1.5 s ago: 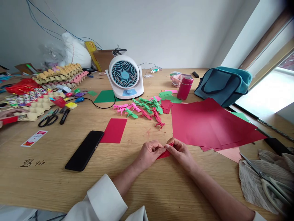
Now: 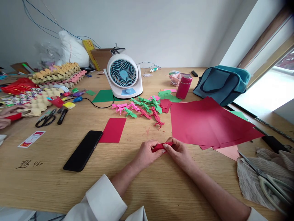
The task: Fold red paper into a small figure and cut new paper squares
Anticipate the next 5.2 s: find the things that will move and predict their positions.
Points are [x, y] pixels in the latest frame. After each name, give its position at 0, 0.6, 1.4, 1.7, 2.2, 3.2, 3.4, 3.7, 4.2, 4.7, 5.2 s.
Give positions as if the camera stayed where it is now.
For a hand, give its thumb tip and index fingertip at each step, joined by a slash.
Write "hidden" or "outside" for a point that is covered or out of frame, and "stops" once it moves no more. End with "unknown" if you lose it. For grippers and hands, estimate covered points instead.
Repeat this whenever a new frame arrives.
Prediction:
small folded red paper figure: [161, 147] [160, 146] [160, 146] [162, 144] [164, 148] [165, 156] stops
left hand: [165, 150]/[161, 153] [163, 149]/[159, 153] [163, 152]/[161, 152] [163, 150]/[162, 139] [160, 149]/[163, 151] [162, 164]/[166, 162] [161, 163]/[166, 161] [160, 162]/[164, 162] [160, 161]/[162, 160] [163, 161]/[163, 161] [163, 161]/[163, 162]
right hand: [164, 144]/[165, 149] [163, 146]/[165, 149] [164, 146]/[165, 150] [166, 142]/[168, 145] [164, 144]/[166, 148] [167, 163]/[167, 164] [167, 164]/[166, 166] [167, 161]/[166, 165] stops

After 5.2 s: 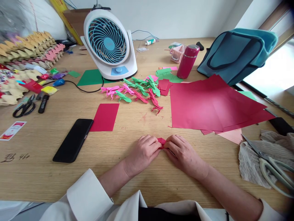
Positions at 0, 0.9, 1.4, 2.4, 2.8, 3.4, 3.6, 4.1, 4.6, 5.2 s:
small folded red paper figure: [162, 142] [163, 143] [164, 142] [163, 142] [164, 143] [165, 142] [165, 142] [165, 142] [166, 142] [168, 144]
right hand: [166, 148]/[164, 151] [168, 145]/[169, 149] [174, 146]/[173, 148] [170, 145]/[172, 149] [174, 145]/[175, 149] [178, 157]/[167, 150] [178, 156]/[168, 149] [177, 154]/[170, 151] [171, 147]/[171, 150] [174, 148]/[174, 151]

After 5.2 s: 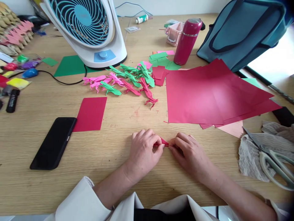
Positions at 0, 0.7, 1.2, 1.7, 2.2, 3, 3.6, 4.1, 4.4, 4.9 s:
small folded red paper figure: [164, 142] [164, 142] [163, 142] [163, 142] [163, 142] [160, 142] [160, 141] [159, 140] stops
left hand: [161, 144]/[159, 147] [164, 145]/[160, 146] [165, 145]/[159, 147] [160, 143]/[159, 147] [159, 143]/[158, 146] [156, 144]/[156, 147] [156, 143]/[156, 146] [155, 143]/[155, 146] [153, 143]/[154, 146] [152, 141]/[153, 144]
right hand: [170, 146]/[171, 149] [174, 147]/[170, 150] [176, 155]/[171, 152] [175, 155]/[171, 152] [174, 155]/[165, 149] [173, 157]/[166, 150] [170, 155]/[164, 150] [170, 155]/[161, 148] [168, 155]/[163, 153] [167, 155]/[159, 151]

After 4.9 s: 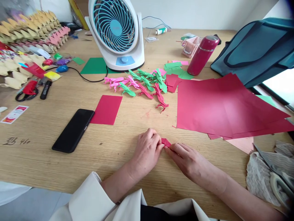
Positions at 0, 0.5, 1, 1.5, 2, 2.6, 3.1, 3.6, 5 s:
left hand: [160, 142]/[160, 145] [156, 157]/[164, 148] [157, 157]/[163, 148] [154, 158]/[161, 148] [154, 157]/[164, 146] [151, 155]/[158, 144] [150, 153]/[157, 141] [149, 148]/[152, 136] [153, 140]/[152, 113]
right hand: [173, 158]/[165, 153] [173, 158]/[166, 155] [172, 159]/[164, 152] [172, 158]/[164, 154] [171, 157]/[166, 156] [171, 158]/[167, 157] [172, 157]/[166, 155] [172, 157]/[166, 156] [169, 155]/[160, 148]

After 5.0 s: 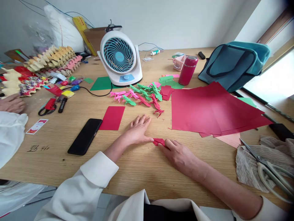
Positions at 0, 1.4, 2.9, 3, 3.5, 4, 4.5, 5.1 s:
small folded red paper figure: [159, 142] [163, 148] [170, 152] [172, 146] [171, 138] [172, 142] [172, 141] [167, 143]
left hand: [153, 141]/[151, 118] [156, 142]/[162, 133] [156, 133]/[160, 130] [162, 132]/[166, 130] [168, 137]/[168, 139] [167, 140]/[168, 143] [167, 138]/[167, 142] [162, 139]/[167, 139]
right hand: [166, 152]/[158, 147] [167, 147]/[168, 148] [166, 153]/[167, 157] [169, 141]/[171, 144] [170, 137]/[173, 136] [170, 139]/[171, 140] [172, 136]/[174, 139] [169, 148]/[167, 144]

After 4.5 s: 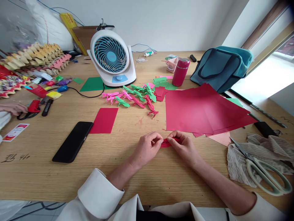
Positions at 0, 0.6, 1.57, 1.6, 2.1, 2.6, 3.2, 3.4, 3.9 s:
small folded red paper figure: [166, 143] [162, 145] [159, 147] [159, 147] [158, 147] [159, 147] stops
left hand: [162, 140]/[162, 144] [156, 141]/[161, 141] [154, 149]/[159, 149] [155, 150]/[159, 150] [148, 145]/[150, 148] [153, 150]/[156, 148] [159, 150]/[159, 151] stops
right hand: [167, 138]/[168, 141] [163, 150]/[162, 146] [161, 151]/[162, 152] [161, 151]/[162, 152] stops

